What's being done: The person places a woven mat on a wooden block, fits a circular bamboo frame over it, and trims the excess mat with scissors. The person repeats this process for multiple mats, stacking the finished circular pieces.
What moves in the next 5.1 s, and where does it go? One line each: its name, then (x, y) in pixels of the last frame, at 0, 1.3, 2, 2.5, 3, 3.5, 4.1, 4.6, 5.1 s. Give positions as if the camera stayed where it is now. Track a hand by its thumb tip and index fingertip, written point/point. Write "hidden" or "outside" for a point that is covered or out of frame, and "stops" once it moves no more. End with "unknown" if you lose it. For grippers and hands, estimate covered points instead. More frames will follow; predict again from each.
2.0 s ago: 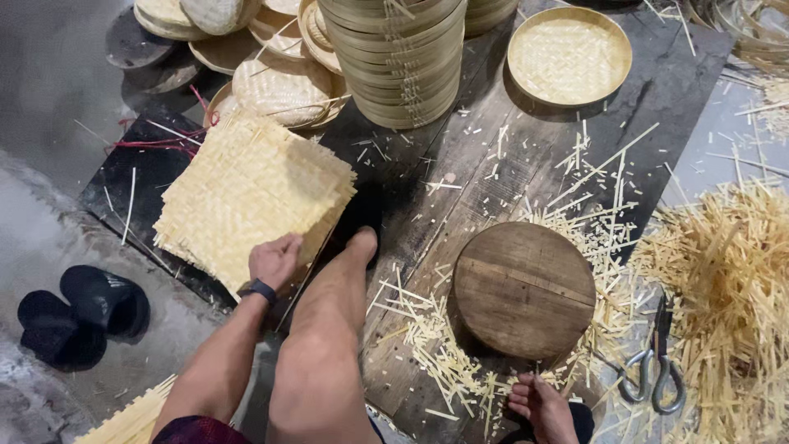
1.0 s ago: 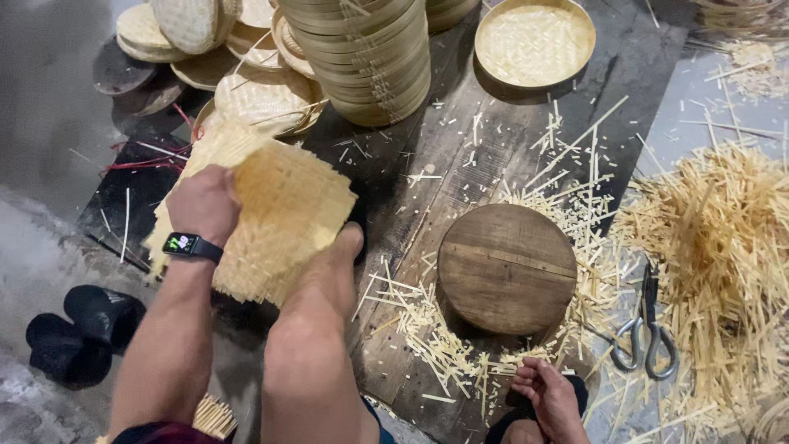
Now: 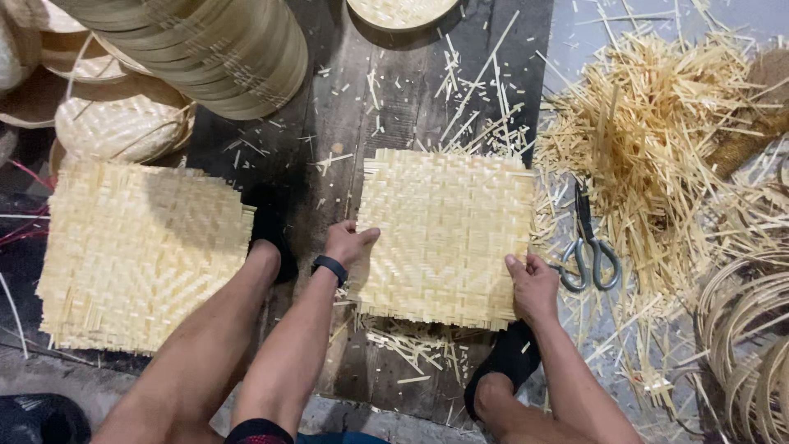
circular bamboo frame: hidden hidden hidden outside outside outside (468, 296) (518, 293) (515, 392)
red plastic string: hidden hidden hidden outside outside outside (712, 244) outside outside
left hand: (378, 233)/(369, 233) (375, 234)/(360, 227) (398, 277)/(422, 236) (409, 296)/(421, 232) (402, 289)/(413, 234) (491, 248)/(483, 186) (388, 231)/(402, 208) (435, 217)/(453, 217) (457, 192)/(449, 266)
right hand: (510, 259)/(513, 258) (430, 272)/(438, 234) (528, 248)/(549, 223) outside outside unknown

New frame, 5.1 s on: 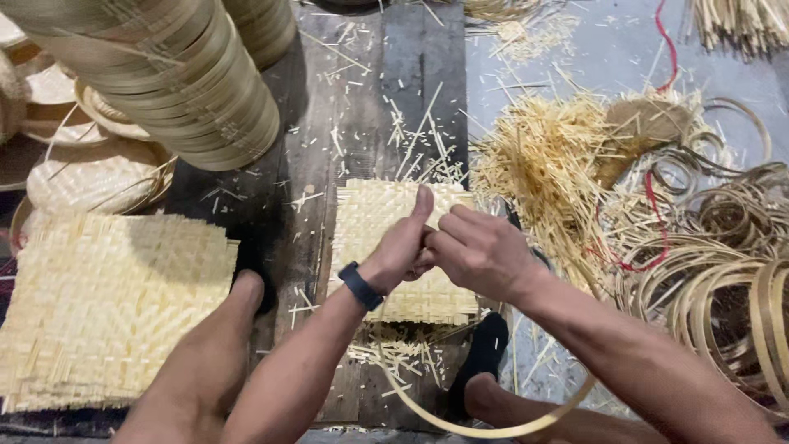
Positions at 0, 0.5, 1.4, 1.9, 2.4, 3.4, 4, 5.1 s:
woven bamboo mat: (401, 250) (401, 250) (401, 250) (401, 250) (401, 250) (401, 250) (416, 222) (415, 233)
circular bamboo frame: (483, 335) (448, 163) (426, 214) (413, 230) (414, 249) (416, 246) (416, 232) (415, 240)
left hand: (417, 187)/(418, 249) (352, 191)/(365, 187) (324, 184)/(336, 200) (341, 229)/(340, 226) (353, 260)/(347, 251) (355, 260)/(349, 254) (409, 191)/(406, 185) (415, 192)/(399, 208)
right hand: (431, 243)/(445, 244) (570, 163)/(555, 147) (521, 205)/(510, 186) (480, 239)/(484, 229) (474, 254)/(480, 247) (477, 253)/(483, 251) (384, 310)/(389, 264) (451, 204)/(454, 220)

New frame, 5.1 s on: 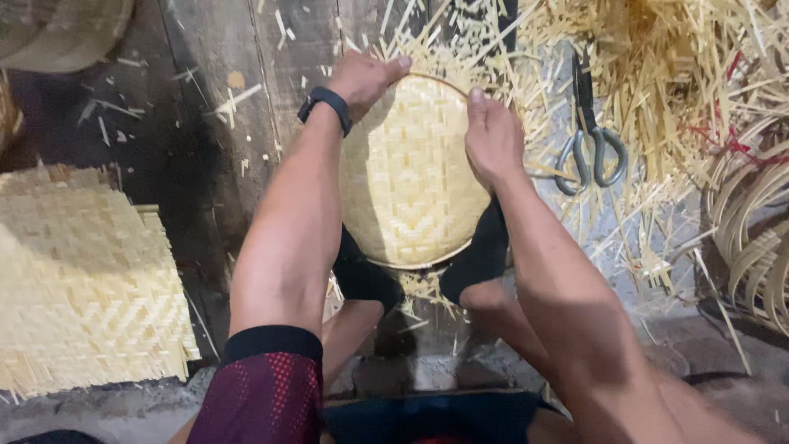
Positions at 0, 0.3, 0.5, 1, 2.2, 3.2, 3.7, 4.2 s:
woven bamboo mat: (413, 170) (411, 176) (412, 176) (406, 197) (401, 157) (426, 220) (423, 242) (421, 232)
round wooden block: hidden hidden hidden hidden hidden (424, 216) (419, 237) (417, 229)
circular bamboo frame: (413, 171) (411, 178) (412, 178) (406, 200) (401, 160) (426, 222) (422, 243) (421, 232)
metal scissors: (587, 130) (587, 130) (587, 130) (587, 130) (587, 130) (587, 130) (587, 130) (562, 144)
left hand: (407, 64)/(382, 91) (403, 71)/(381, 90) (394, 69)/(377, 84) (337, 106)/(332, 134) (281, 129)/(279, 130) (364, 201)/(325, 183) (378, 241)/(364, 199) (465, 197)/(392, 174)
right hand: (473, 94)/(476, 116) (468, 92)/(471, 125) (469, 92)/(464, 119) (482, 114)/(480, 139) (537, 148)/(546, 139) (486, 194)/(507, 164) (439, 236)/(442, 191) (560, 189)/(590, 167)

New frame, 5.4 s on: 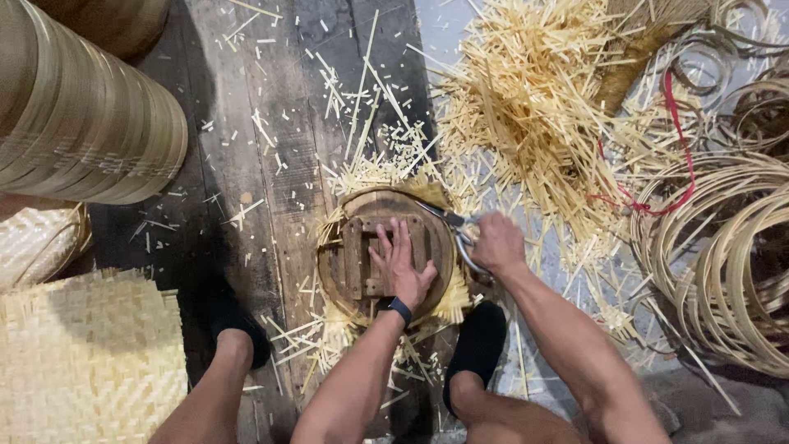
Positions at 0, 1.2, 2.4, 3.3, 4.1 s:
left hand: (431, 267)/(403, 222) (439, 263)/(394, 236) (403, 294)/(387, 255) (418, 289)/(392, 234) (404, 315)/(415, 258)

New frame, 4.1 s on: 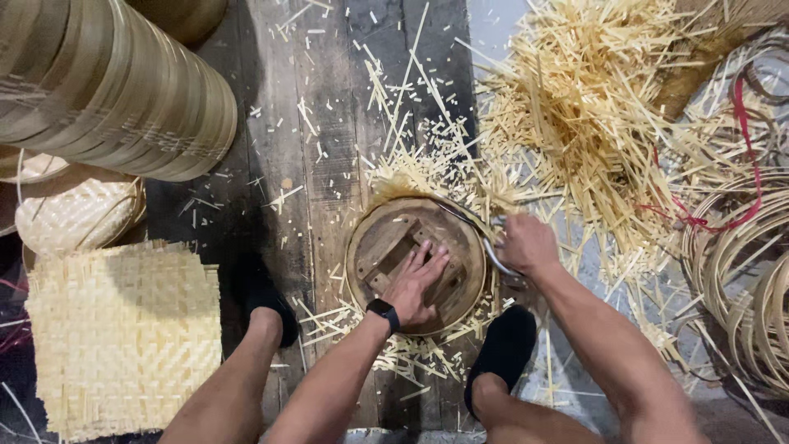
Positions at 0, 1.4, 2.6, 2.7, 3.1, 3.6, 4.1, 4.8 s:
woven bamboo mat: (417, 264) (414, 264) (411, 270) (410, 269) (418, 274) (409, 271) (412, 266) (419, 240)
round wooden block: (417, 264) (415, 264) (411, 271) (410, 271) (418, 277) (410, 273) (412, 266) (421, 239)
circular bamboo frame: (417, 264) (414, 264) (411, 270) (410, 269) (418, 274) (409, 271) (412, 266) (419, 240)
metal scissors: (486, 229) (489, 231) (521, 214) (542, 204) (564, 207) stops
left hand: (430, 309)/(447, 253) (437, 310)/(432, 252) (410, 321)/(430, 278) (421, 298)/(429, 270) (445, 203)/(438, 203) (416, 193)/(405, 202) (360, 224)/(354, 226) (388, 295)/(386, 304)
right hand: (500, 243)/(514, 233) (506, 238)/(519, 236) (527, 228)/(539, 226) (549, 228)/(563, 219) (478, 262)/(484, 264) (473, 267)/(478, 272) (472, 282)/(478, 282) (478, 269)/(482, 271)

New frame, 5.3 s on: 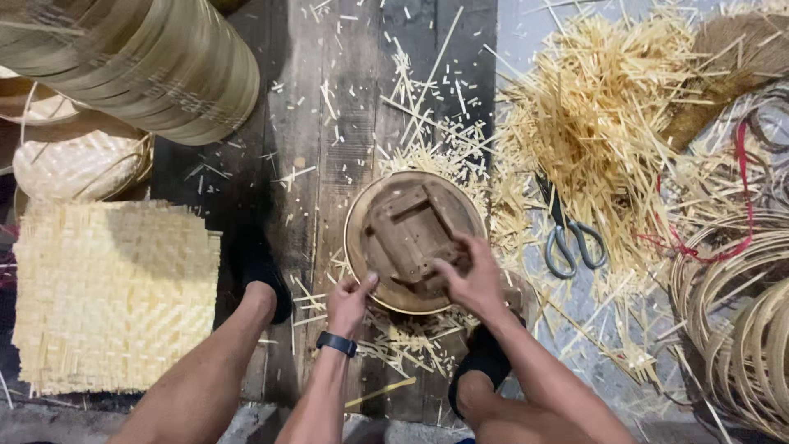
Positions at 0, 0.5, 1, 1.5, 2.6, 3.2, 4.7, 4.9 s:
woven bamboo mat: (414, 243) (382, 215) (364, 70) outside stops
round wooden block: (415, 242) (470, 258) (537, 268) (439, 228) (428, 219) (428, 219) (428, 219) hidden
circular bamboo frame: (414, 243) (382, 215) (364, 70) outside stops
woven bamboo mat: (117, 296) (117, 296) (117, 296) (117, 296) (66, 286) (405, 241) (425, 229) (414, 227)
left hand: (376, 272)/(367, 283) (325, 241)/(321, 231) (346, 169)/(336, 159) (325, 312)/(332, 289) (133, 283)/(134, 281) (402, 328)/(417, 294) (359, 250)/(358, 252) (347, 231)/(337, 226)
right hand: (436, 265)/(457, 237) (504, 264)/(488, 240) (579, 292)/(554, 253) (498, 238)/(469, 218) (459, 294)/(451, 297) (488, 242)/(482, 244) (399, 276)/(406, 238) (396, 274)/(405, 236)

